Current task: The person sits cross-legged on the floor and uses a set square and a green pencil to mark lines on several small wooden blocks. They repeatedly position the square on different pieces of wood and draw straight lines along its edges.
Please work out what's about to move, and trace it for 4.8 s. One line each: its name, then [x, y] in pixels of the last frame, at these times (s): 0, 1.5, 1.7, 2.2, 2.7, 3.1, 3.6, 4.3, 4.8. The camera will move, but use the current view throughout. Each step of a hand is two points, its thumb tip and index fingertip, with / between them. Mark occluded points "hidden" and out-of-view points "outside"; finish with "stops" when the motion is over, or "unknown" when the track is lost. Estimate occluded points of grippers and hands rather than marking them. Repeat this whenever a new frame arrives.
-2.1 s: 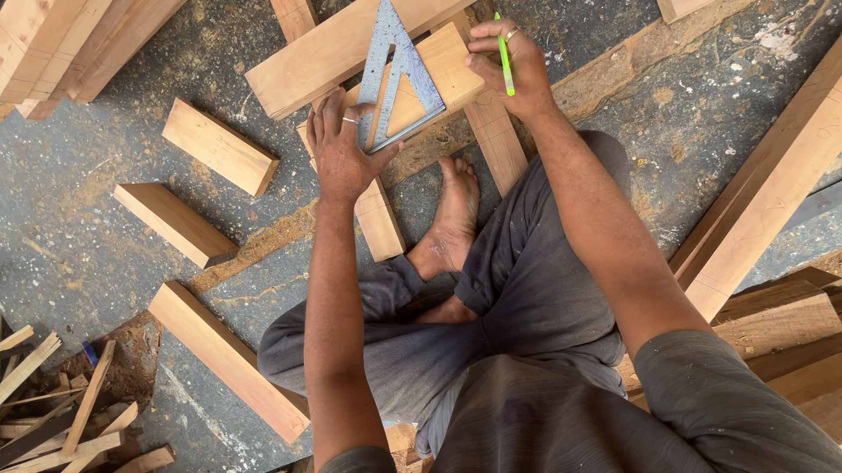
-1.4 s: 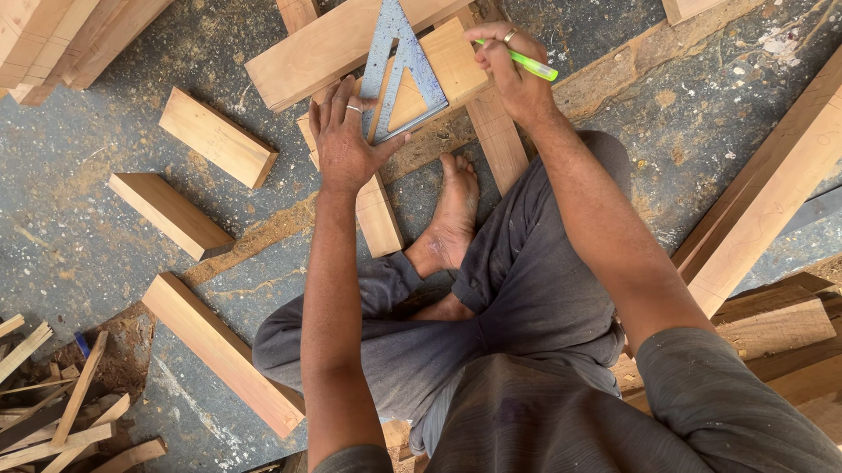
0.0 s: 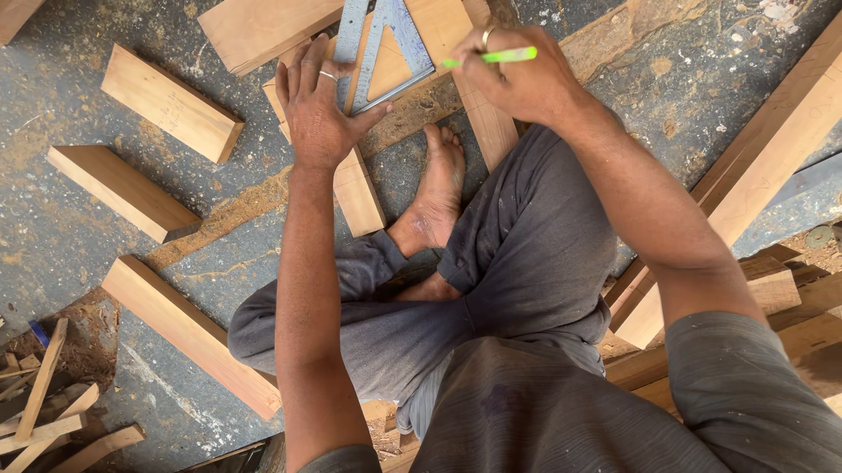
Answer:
metal triangular set square: [379, 53] [351, 59] [350, 63] [362, 56] [359, 56] [343, 56] [344, 68] stops
green pencil: [492, 56] [464, 14] [453, 29] [459, 21] [457, 18] [354, 26] [303, 81] [299, 76] [308, 72]
left hand: [391, 112]/[348, 64] [360, 86]/[379, 89] [353, 87]/[374, 87] [355, 81]/[377, 79] [354, 82]/[374, 81] [356, 78]/[374, 81] [364, 72]/[378, 76] stops
right hand: [471, 52]/[465, 53] [427, 45]/outside [425, 72]/[425, 23] [435, 53]/[436, 33] [428, 37]/[430, 17] [337, 59]/[334, 54] [292, 88]/[309, 73] [291, 91]/[309, 72] [297, 79]/[313, 60]

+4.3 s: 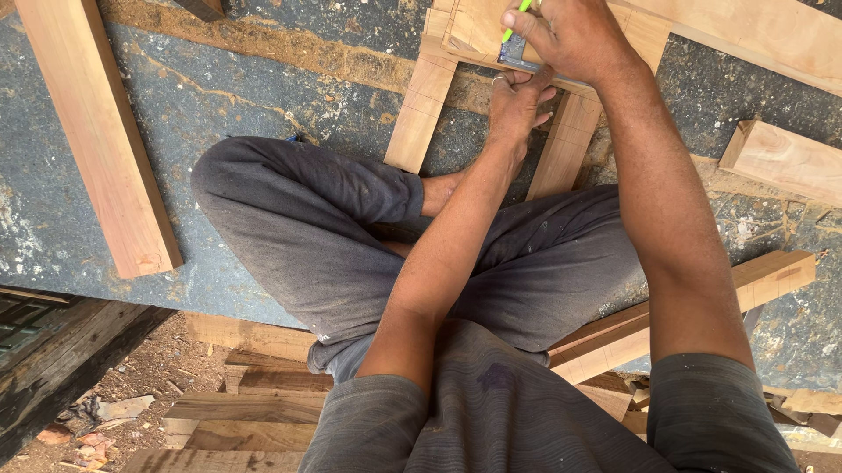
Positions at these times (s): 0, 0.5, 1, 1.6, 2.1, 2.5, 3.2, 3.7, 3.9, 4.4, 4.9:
metal triangular set square: [524, 47] [523, 49] [532, 44] [547, 50] [705, 121] [731, 145] [719, 156] [689, 144] [689, 136] [612, 70] [563, 73]
green pencil: [517, 18] [516, 22] [578, 50] [658, 87] [696, 154] [739, 178] [725, 201] [713, 173] [718, 166] [658, 133] [636, 139]
short wooden block with a dark knot: [555, 34] [555, 34] [555, 34] [555, 34] [555, 34] [555, 34] [615, 28] [527, 50] [540, 54] [541, 64] [541, 64]
left hand: [550, 66]/[534, 75] [550, 65]/[533, 78] [547, 71]/[529, 83] [542, 82]/[534, 96] [649, 123]/[631, 116] [679, 121]/[663, 94] [659, 30]/outside [502, 49]/[495, 65] [518, 60]/[500, 100] [601, 108]/[594, 99] [525, 112]/[523, 68]

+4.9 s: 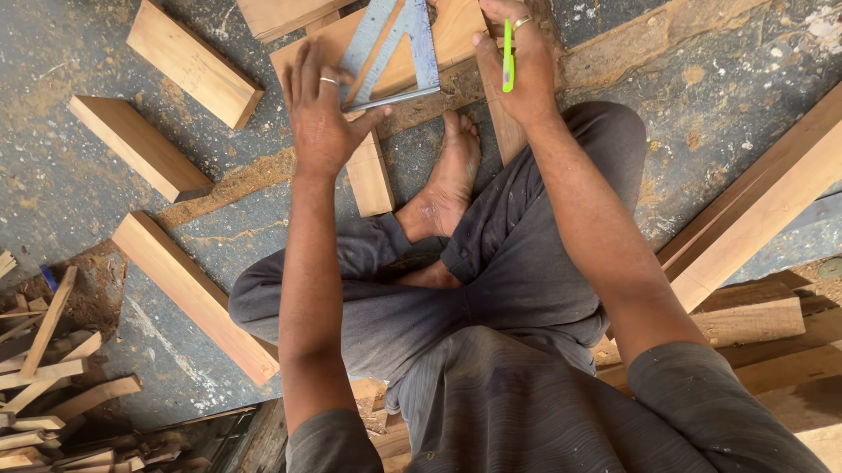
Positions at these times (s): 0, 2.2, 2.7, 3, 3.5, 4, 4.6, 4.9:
metal triangular set square: [395, 53] [389, 63] [390, 69] [391, 70] [347, 75] [403, 72] [357, 72] [355, 68]
green pencil: [508, 55] [531, 48] [497, 56] [534, 52] [588, 46] [476, 66] [453, 58] [453, 56]
left hand: [390, 112]/[352, 85] [389, 96]/[357, 52] [391, 96]/[356, 56] [393, 95]/[356, 57] [370, 74]/[341, 65] [406, 84]/[429, 86] [362, 89]/[381, 95] [359, 88]/[381, 90]
right hand: [478, 36]/[487, 5] [498, 30]/[496, 47] [475, 48]/[476, 54] unknown

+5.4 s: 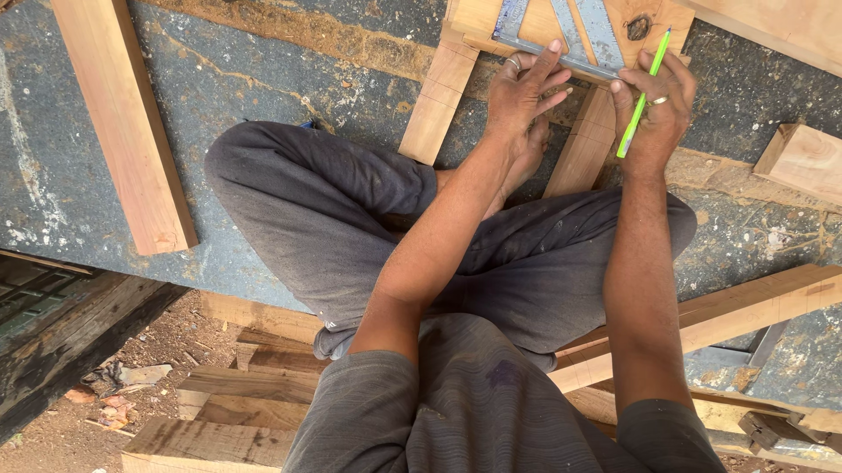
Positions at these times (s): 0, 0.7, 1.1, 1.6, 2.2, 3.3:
green pencil: [643, 93] [650, 93] [651, 94] [655, 93] [656, 93] [698, 101]
left hand: [552, 49]/[552, 66] [557, 50]/[558, 64] [579, 71]/[558, 96] [608, 87]/[609, 59] [607, 71]/[621, 57] [597, 69]/[615, 50]
right hand: [609, 82]/[623, 76] [618, 81]/[629, 76] [618, 80]/[630, 77] [616, 83]/[633, 77] [616, 82]/[634, 77] [688, 76]/[689, 51]

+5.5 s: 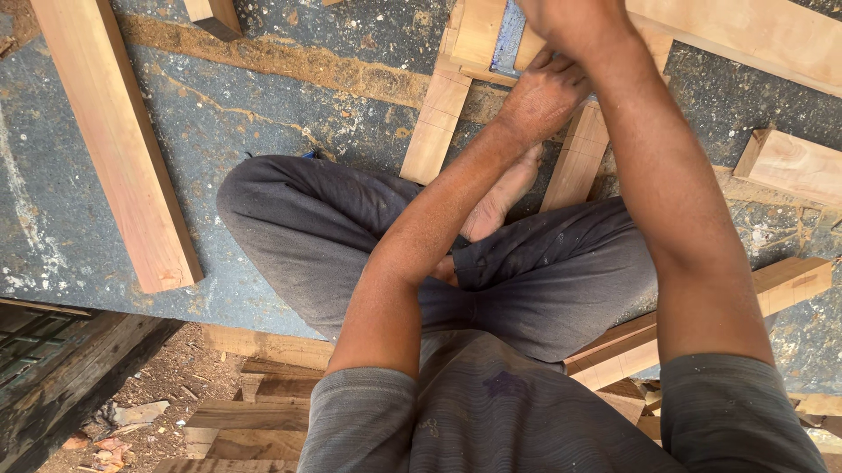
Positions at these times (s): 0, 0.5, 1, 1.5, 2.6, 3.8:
metal triangular set square: [524, 39] [553, 46] [639, 171] [493, 297] stops
green pencil: hidden [726, 64] [739, 135] [678, 127] [626, 169] [609, 140]
short wooden block with a dark knot: [559, 39] [559, 39] [559, 39] [559, 56] [534, 72] [631, 80]
left hand: [576, 89]/[584, 83] [575, 99]/[591, 80] [593, 223]/[594, 204] [485, 252]/[466, 249] [516, 87]/[538, 89] [609, 90]/[585, 77]

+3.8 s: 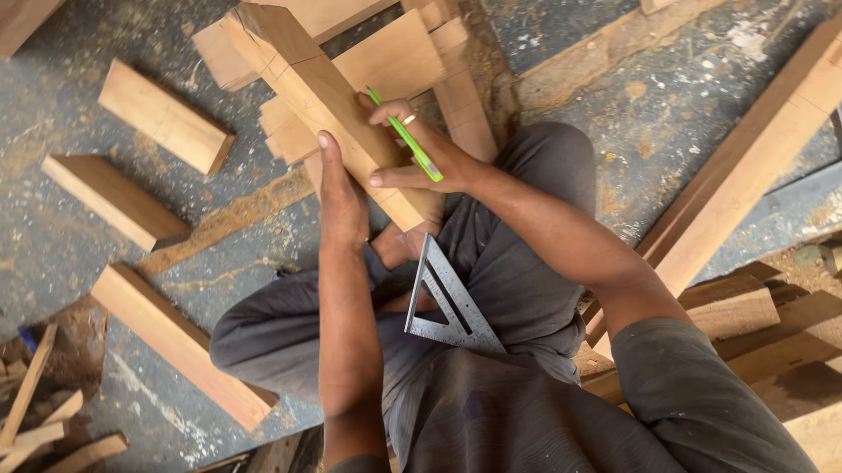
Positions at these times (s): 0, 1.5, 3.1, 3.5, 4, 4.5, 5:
metal triangular set square: [445, 302] [441, 300] [387, 189] [382, 180] [343, 87] [351, 81] [367, 73]
green pencil: [404, 134] [532, 55] [536, 59] [455, 130] [428, 141] [462, 60] [457, 68]
short wooden block with a dark knot: [329, 116] [637, 67] stops
left hand: [320, 138]/[340, 108] [433, 270]/[410, 271] [382, 206]/[365, 207] [363, 180]/[347, 173] [389, 138]/[363, 124] [372, 125]/[362, 108] [372, 119]/[347, 115]
right hand: [382, 180]/[381, 122] [503, 24]/[507, 23] [495, 34]/[498, 37] [417, 155]/[413, 138] [394, 150]/[399, 121] [430, 56]/[434, 32] [433, 59]/[446, 48]

